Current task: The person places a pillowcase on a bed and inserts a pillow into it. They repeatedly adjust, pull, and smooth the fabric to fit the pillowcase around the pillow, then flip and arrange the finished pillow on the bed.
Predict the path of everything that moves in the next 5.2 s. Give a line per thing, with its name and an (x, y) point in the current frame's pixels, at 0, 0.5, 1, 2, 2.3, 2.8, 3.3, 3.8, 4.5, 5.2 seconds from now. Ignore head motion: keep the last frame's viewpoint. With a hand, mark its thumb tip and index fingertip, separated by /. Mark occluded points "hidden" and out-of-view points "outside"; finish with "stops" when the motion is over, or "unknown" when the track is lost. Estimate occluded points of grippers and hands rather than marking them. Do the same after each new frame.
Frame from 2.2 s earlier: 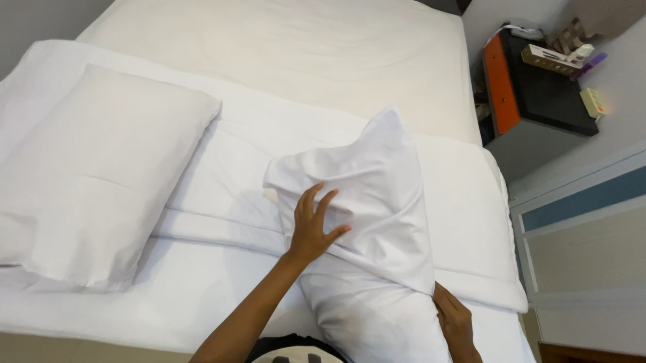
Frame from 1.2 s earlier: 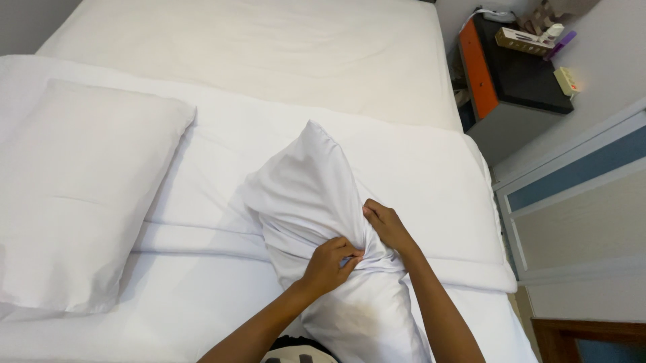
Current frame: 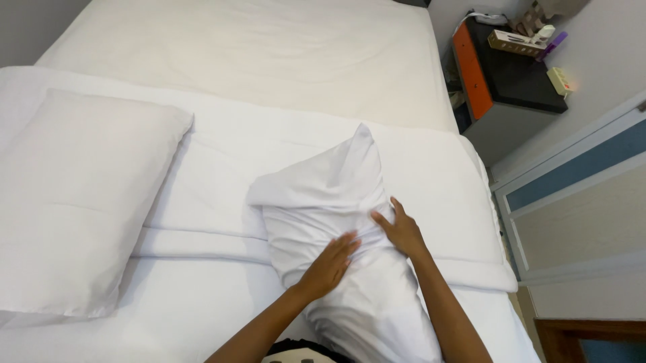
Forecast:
white pillowcase: (343, 242) (344, 239) (332, 238) (347, 227) (357, 224) (381, 232) (378, 231) (368, 233) (354, 234) (363, 236)
beige pillow: hidden outside (425, 362) (443, 282) (440, 285) (448, 287) (449, 282) (448, 289) (440, 287) (442, 287)
left hand: (350, 261)/(361, 244) (327, 261)/(325, 264) (256, 256)/(244, 255) (265, 253)/(267, 248) (282, 209)/(268, 186) (310, 203)/(305, 200) (300, 235)/(286, 216) (284, 212)/(279, 205) (278, 233)/(268, 237) (324, 245)/(309, 235)
right hand: (373, 214)/(394, 198) (371, 202)/(394, 186) (365, 201)/(364, 185) (315, 256)/(317, 254) (357, 252)/(362, 255) (335, 220)/(355, 220) (336, 195)/(352, 201) (302, 244)/(325, 232) (290, 240)/(300, 227) (355, 258)/(353, 254)

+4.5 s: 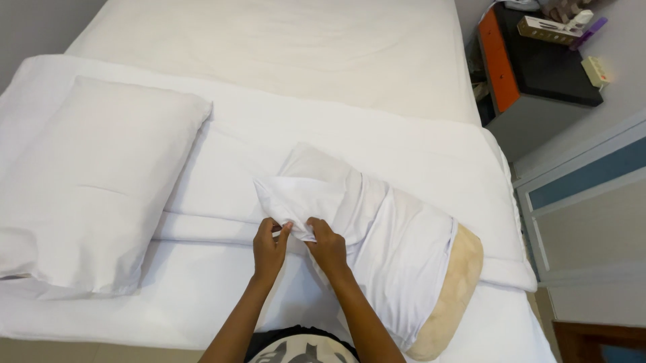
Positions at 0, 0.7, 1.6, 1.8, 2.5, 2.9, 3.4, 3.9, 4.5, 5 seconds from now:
white pillowcase: (368, 232) (378, 235) (381, 237) (358, 233) (357, 214) (364, 224) (355, 194) (350, 198) (340, 206) (350, 231)
beige pillow: (454, 292) (456, 293) (466, 297) (466, 290) (464, 273) (471, 281) (445, 263) (410, 267) (424, 266) (422, 320)
left hand: (293, 226)/(283, 229) (337, 240)/(324, 230) (336, 262)/(304, 227) (309, 237)/(291, 231) (293, 165)/(274, 175) (306, 199)/(283, 200) (347, 267)/(332, 242) (326, 284)/(315, 273) (329, 307)/(330, 311) (300, 327)/(299, 325)
right hand: (304, 233)/(314, 222) (369, 257)/(367, 253) (362, 245)/(365, 247) (388, 257)/(402, 258) (428, 290)/(430, 301) (422, 339)/(419, 353) (427, 274)/(418, 281) (374, 283)/(371, 293) (345, 276)/(350, 269) (392, 350)/(390, 347)

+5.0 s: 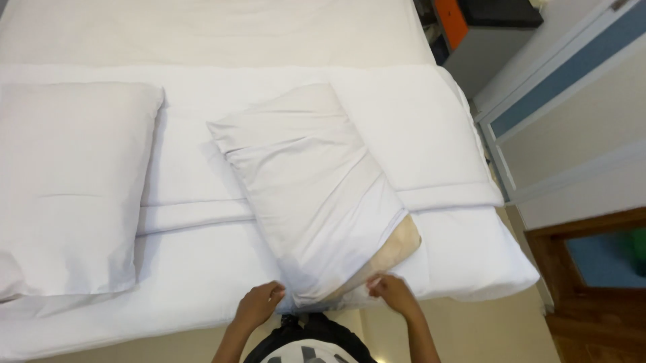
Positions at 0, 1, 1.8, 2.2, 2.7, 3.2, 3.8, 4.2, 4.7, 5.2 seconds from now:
white pillowcase: (308, 192) (315, 183) (313, 188) (306, 190) (307, 189) (317, 194) (323, 198) (342, 187) (354, 179) (360, 201)
beige pillow: (392, 252) (386, 256) (328, 287) (320, 281) (310, 285) (352, 284) (356, 292) (418, 258) (431, 257) hidden
left hand: (283, 293)/(282, 291) (363, 256)/(358, 247) (408, 240)/(384, 222) (368, 238)/(363, 223) (367, 220)/(370, 203) (316, 286)/(314, 280) (311, 302)/(295, 292) (338, 259)/(328, 246) (239, 181)/(238, 183) (273, 124)/(263, 128)
right hand: (371, 285)/(370, 284) (406, 242)/(408, 221) (362, 227)/(358, 222) (384, 224)/(379, 213) (401, 246)/(403, 247) (379, 274)/(376, 223) (364, 275)/(340, 250) (336, 261)/(322, 245) (456, 251)/(452, 243) (458, 305)/(452, 297)

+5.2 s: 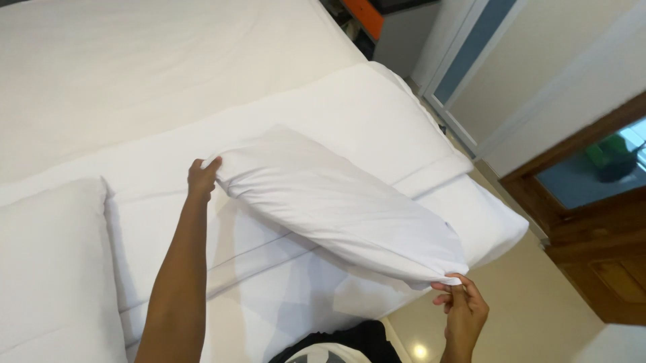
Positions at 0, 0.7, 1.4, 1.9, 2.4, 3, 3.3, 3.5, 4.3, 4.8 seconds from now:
white pillowcase: (333, 207) (341, 223) (330, 219) (302, 98) (246, 203) (247, 192) (250, 186) (254, 189) (258, 194) (249, 191)
beige pillow: hidden hidden hidden (238, 135) (285, 288) (279, 281) (286, 270) (291, 272) hidden hidden
left hand: (220, 158)/(212, 165) (229, 151)/(213, 167) (260, 229)/(250, 231) (242, 190)/(263, 186) (195, 312)/(183, 316) (205, 351)/(207, 346) (213, 278)/(194, 283) (231, 268)/(222, 283) (243, 276)/(240, 272) (279, 301)/(288, 280)
right hand: (456, 282)/(449, 275) (441, 312)/(443, 316) (411, 267)/(414, 280) (311, 222)/(297, 208) (323, 278)/(316, 273) (356, 249)/(357, 253) (330, 216)/(342, 212) (326, 218)/(337, 212) (303, 279)/(274, 251) (314, 277)/(287, 260)

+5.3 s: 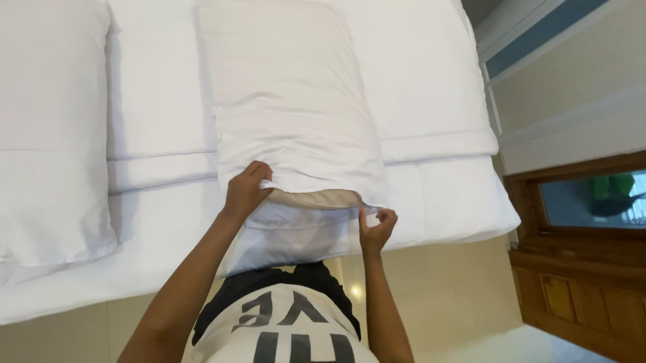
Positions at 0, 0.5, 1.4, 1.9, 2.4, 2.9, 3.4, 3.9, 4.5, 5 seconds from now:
white pillowcase: (293, 111) (275, 112) (255, 107) (247, 102) (261, 80) (238, 101) (248, 97) (248, 106) (263, 122) (278, 113)
beige pillow: (315, 199) (304, 169) (286, 176) (238, 174) (240, 133) (251, 162) (264, 156) (273, 163) (300, 191) hidden
left hand: (272, 189)/(267, 176) (254, 135)/(245, 127) (281, 217)/(267, 197) (264, 204)/(265, 200) (279, 196)/(269, 174) (249, 184)/(243, 178) (211, 200)/(208, 186) (187, 164)/(175, 156) (224, 194)/(207, 197) (300, 202)/(301, 192)
right hand: (362, 208)/(380, 209) (325, 221)/(336, 206) (311, 194)/(314, 195) (296, 162)/(301, 152) (281, 112)/(291, 105) (274, 165)/(277, 151) (318, 173)/(332, 162) (327, 185)/(328, 145) (312, 202)/(324, 190) (323, 212)/(328, 197)

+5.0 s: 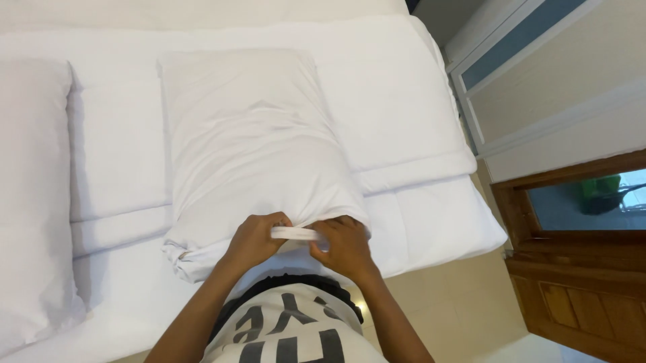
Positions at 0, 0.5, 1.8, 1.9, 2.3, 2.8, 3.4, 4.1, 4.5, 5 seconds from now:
white pillowcase: (257, 156) (258, 166) (255, 154) (250, 157) (247, 161) (246, 161) (249, 155) (236, 168) (222, 167) (223, 165)
beige pillow: hidden hidden hidden hidden (326, 203) hidden hidden hidden (204, 259) (212, 244)
left hand: (288, 238)/(288, 228) (319, 224)/(322, 202) (276, 252)/(265, 246) (282, 248)/(269, 236) (264, 227)/(249, 225) (324, 236)/(327, 230) (318, 254)/(330, 246) (203, 277)/(189, 271) (210, 273)/(177, 260) (209, 281)/(172, 264)
right hand: (312, 246)/(316, 230) (325, 243)/(330, 230) (332, 237)/(334, 231) (336, 221)/(341, 218) (342, 190)/(348, 190) (345, 223)/(356, 231) (353, 246)/(359, 252) (206, 260)/(199, 256) (178, 243)/(169, 242) (207, 274)/(218, 271)

